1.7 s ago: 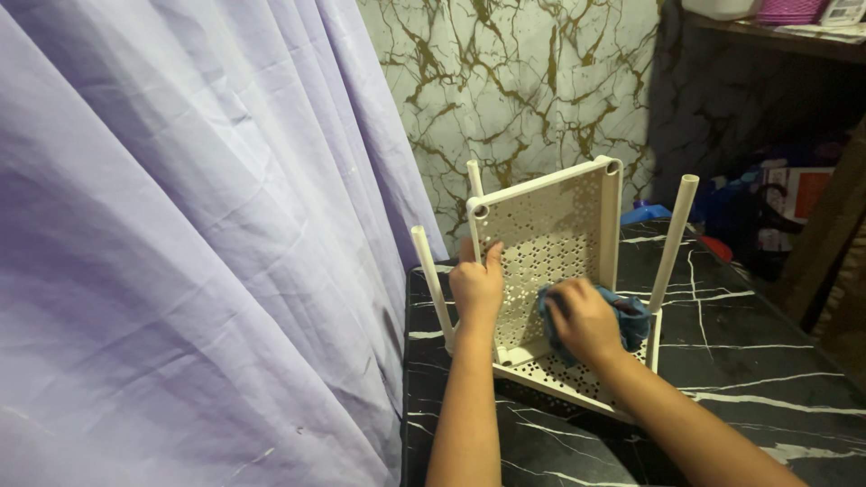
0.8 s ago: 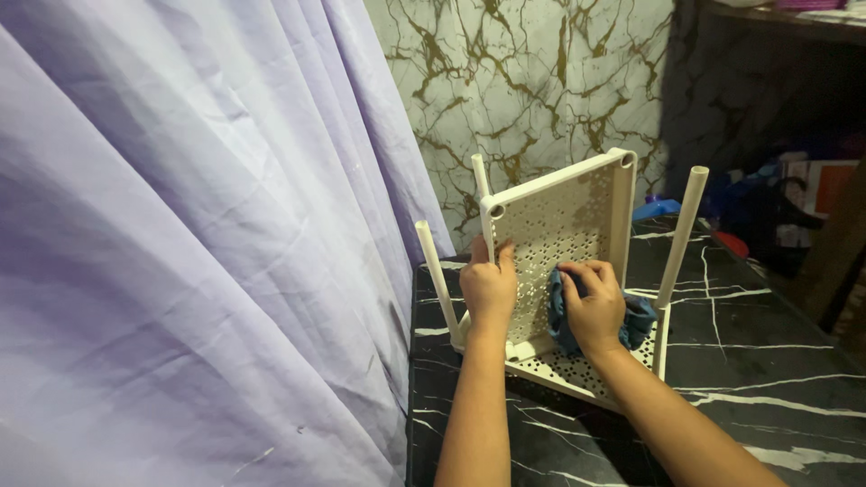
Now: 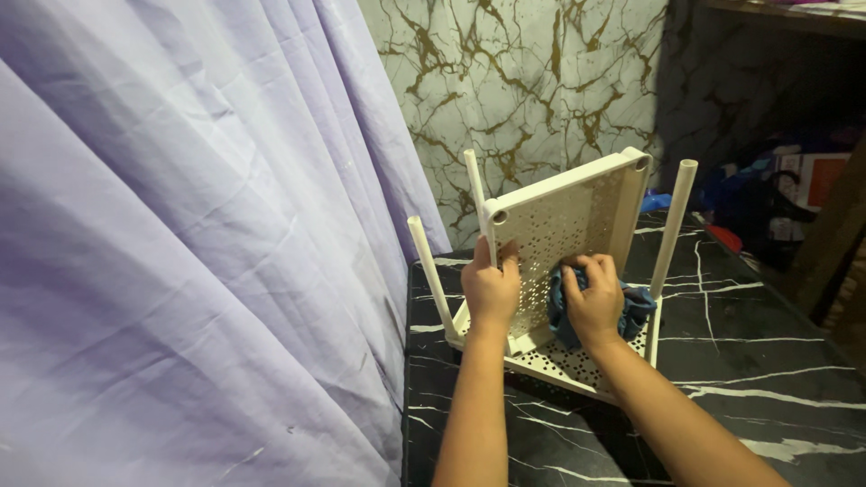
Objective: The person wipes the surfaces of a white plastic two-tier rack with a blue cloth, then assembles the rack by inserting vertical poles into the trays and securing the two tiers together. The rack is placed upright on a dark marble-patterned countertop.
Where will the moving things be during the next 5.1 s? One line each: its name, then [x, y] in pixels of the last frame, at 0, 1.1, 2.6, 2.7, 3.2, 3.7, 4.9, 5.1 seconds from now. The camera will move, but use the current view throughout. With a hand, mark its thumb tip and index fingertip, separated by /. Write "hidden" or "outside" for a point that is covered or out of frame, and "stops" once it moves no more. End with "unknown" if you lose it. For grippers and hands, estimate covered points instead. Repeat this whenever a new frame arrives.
blue cloth: [606, 308] [588, 308] [592, 312] [589, 312] [603, 311] [586, 350] [726, 400] [726, 400]
white perforated tray: [560, 249] [572, 247] [515, 244] [514, 244] [508, 238] [509, 247] [482, 224] [506, 214]
left hand: [514, 246]/[499, 237] [526, 250]/[513, 246] [477, 240]/[461, 247] [477, 241]/[462, 246] [472, 243]/[460, 250] [473, 243]/[458, 248] [442, 252]/[424, 243] [457, 252]/[429, 247]
right hand: [566, 268]/[570, 263] [572, 266]/[576, 267] [523, 334]/[515, 325] [524, 337]/[510, 329] [544, 306]/[535, 302] [583, 313]/[562, 299] [613, 301]/[597, 273] [506, 313]/[495, 255]

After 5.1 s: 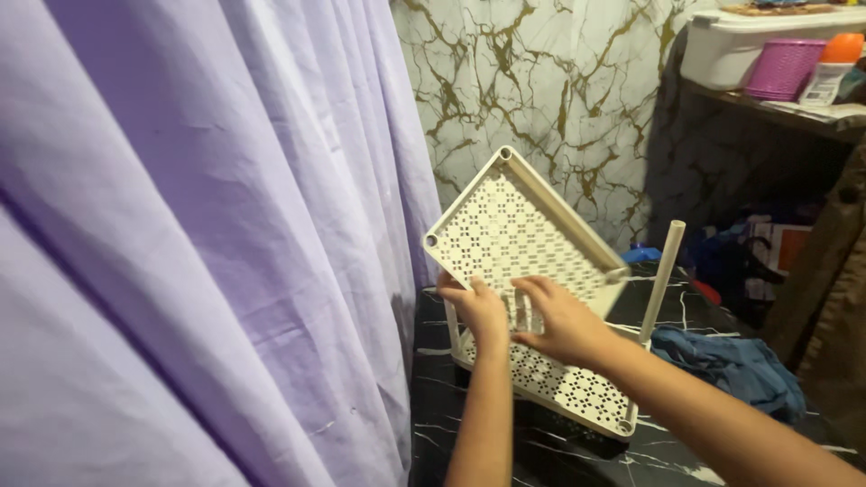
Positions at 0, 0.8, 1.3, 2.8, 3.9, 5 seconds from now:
white perforated tray: [522, 246] [549, 186] [546, 198] [559, 215] [534, 202] [552, 199]
white rack base with poles: [558, 372] [561, 363] [509, 316] [550, 340] [528, 318] [544, 324]
left hand: [475, 276]/[449, 270] [450, 278]/[452, 273] [454, 279]/[459, 281] [445, 253]/[465, 264] [576, 276]/[563, 261] [469, 265]/[500, 266]
right hand: [519, 332]/[512, 281] [569, 236]/[551, 219] [570, 242]/[556, 228] [581, 263]/[562, 248] [535, 267]/[525, 247] [534, 265]/[523, 252]

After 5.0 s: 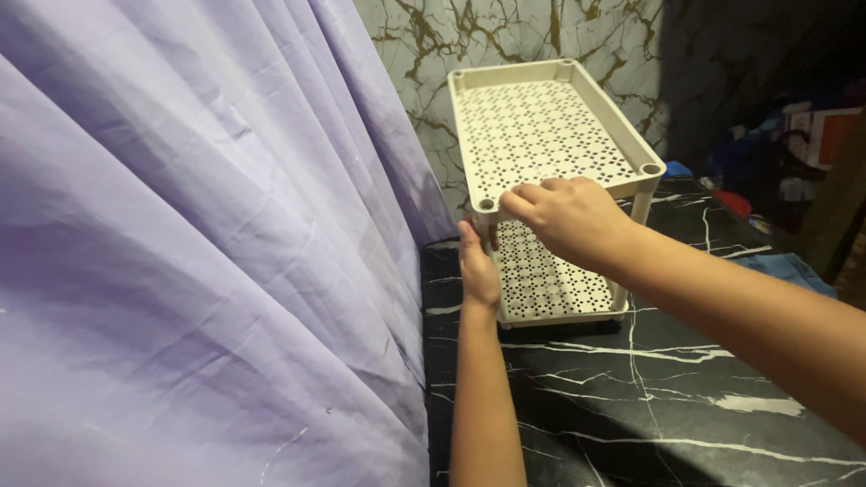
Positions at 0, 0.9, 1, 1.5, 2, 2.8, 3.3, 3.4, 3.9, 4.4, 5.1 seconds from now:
white rack base with poles: [552, 275] [554, 276] [552, 277] [551, 279] [557, 276] [561, 275] [561, 274] [560, 276] [560, 274] [558, 276] [568, 267]
left hand: [460, 224]/[495, 219] [473, 201]/[495, 210] [473, 202]/[489, 205] [466, 200]/[492, 209] [474, 213]/[501, 215] [488, 218]/[502, 213] [521, 235]/[497, 228] [507, 233]/[501, 236] [489, 228]/[500, 235] [510, 217]/[510, 228] [525, 221]/[493, 220]
right hand: [530, 217]/[515, 203] [523, 217]/[512, 207] [521, 219]/[513, 209] [518, 217]/[511, 209] [515, 204]/[524, 200] [519, 205]/[529, 200] [516, 204]/[528, 198] [519, 202]/[529, 200] [516, 204]/[526, 201] [518, 208]/[526, 199] [515, 198]/[528, 194]

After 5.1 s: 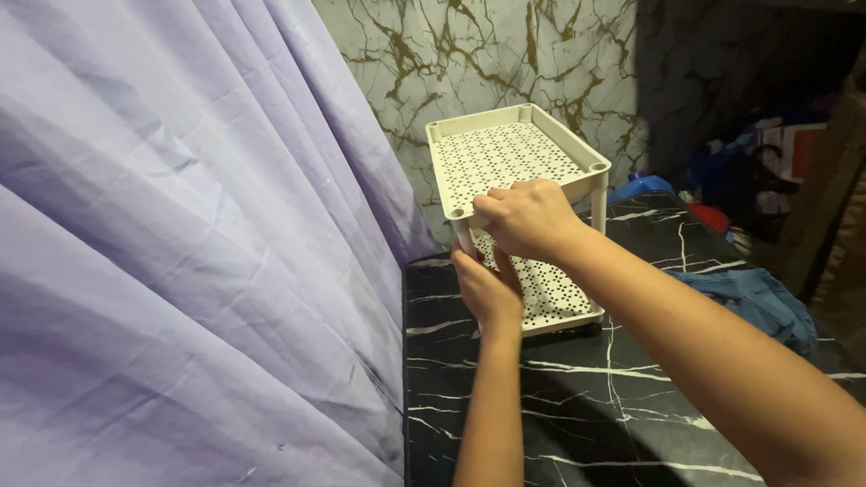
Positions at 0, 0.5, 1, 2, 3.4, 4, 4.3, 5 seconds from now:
white perforated tray: [509, 160] [509, 160] [521, 157] [510, 171] [508, 172] [506, 173] [493, 177] [483, 183]
white rack base with poles: [539, 287] [534, 289] [540, 293] [531, 299] [536, 302] [530, 303] [511, 295] [497, 302]
left hand: [494, 241]/[464, 240] [492, 245]/[486, 250] [500, 247]/[493, 254] [458, 238]/[477, 259] [477, 248]/[473, 249] [481, 262]/[482, 265] [446, 255]/[432, 249] [550, 241]/[551, 232]
right hand: [481, 219]/[493, 215] [485, 222]/[496, 218] [489, 227]/[499, 220] [491, 229]/[496, 226] [488, 231]/[494, 226] [490, 246]/[496, 232] [541, 223]/[533, 213] [510, 234]/[506, 228]

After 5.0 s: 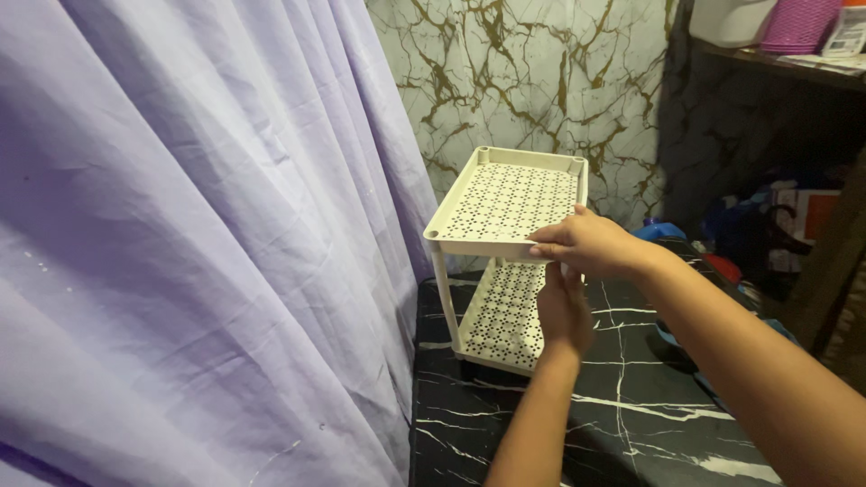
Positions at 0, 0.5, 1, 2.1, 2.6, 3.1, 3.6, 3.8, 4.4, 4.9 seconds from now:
white perforated tray: [514, 203] [509, 206] [517, 197] [516, 196] [514, 196] [519, 196] [512, 196] [512, 198] [541, 197] [548, 197]
white rack base with poles: [517, 314] [511, 320] [516, 313] [517, 311] [517, 312] [523, 310] [521, 310] [526, 308] [553, 321] [557, 322]
left hand: [573, 262]/[572, 254] [571, 288]/[568, 288] [575, 281]/[556, 258] [572, 281]/[561, 271] [585, 293]/[571, 307] [581, 309]/[566, 312] [433, 274]/[425, 268] [438, 262]/[448, 258] [501, 261]/[512, 260] [495, 261]/[514, 276]
right hand: [536, 252]/[531, 246] [542, 259]/[529, 246] [534, 253]/[529, 240] [532, 253]/[526, 238] [532, 251]/[528, 238] [532, 251]/[524, 237] [539, 251]/[531, 237] [554, 241]/[541, 229] [518, 254]/[527, 248] [522, 253]/[529, 250]

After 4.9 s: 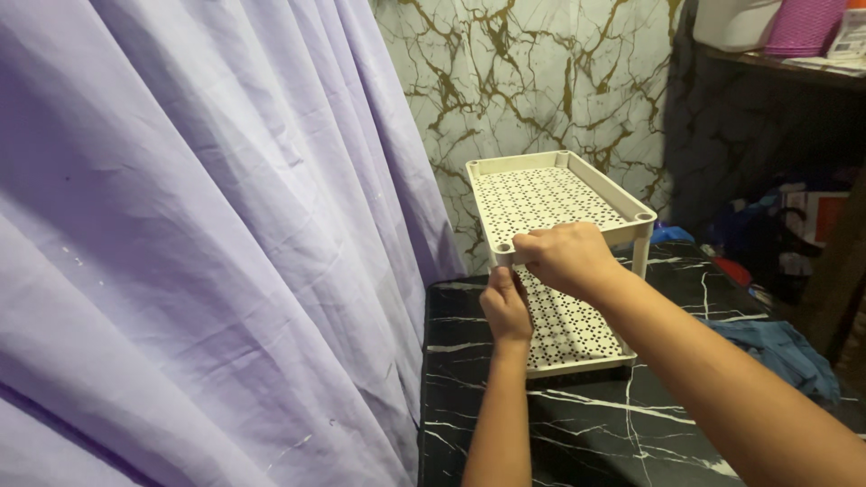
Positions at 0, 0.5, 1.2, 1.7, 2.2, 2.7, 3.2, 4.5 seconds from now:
left hand: [500, 265]/[520, 280] [488, 258]/[506, 292] [506, 270]/[514, 269] [498, 274]/[516, 268] [512, 274]/[502, 263] [517, 269]/[508, 266] [510, 268]/[521, 278] [509, 275]/[528, 263]

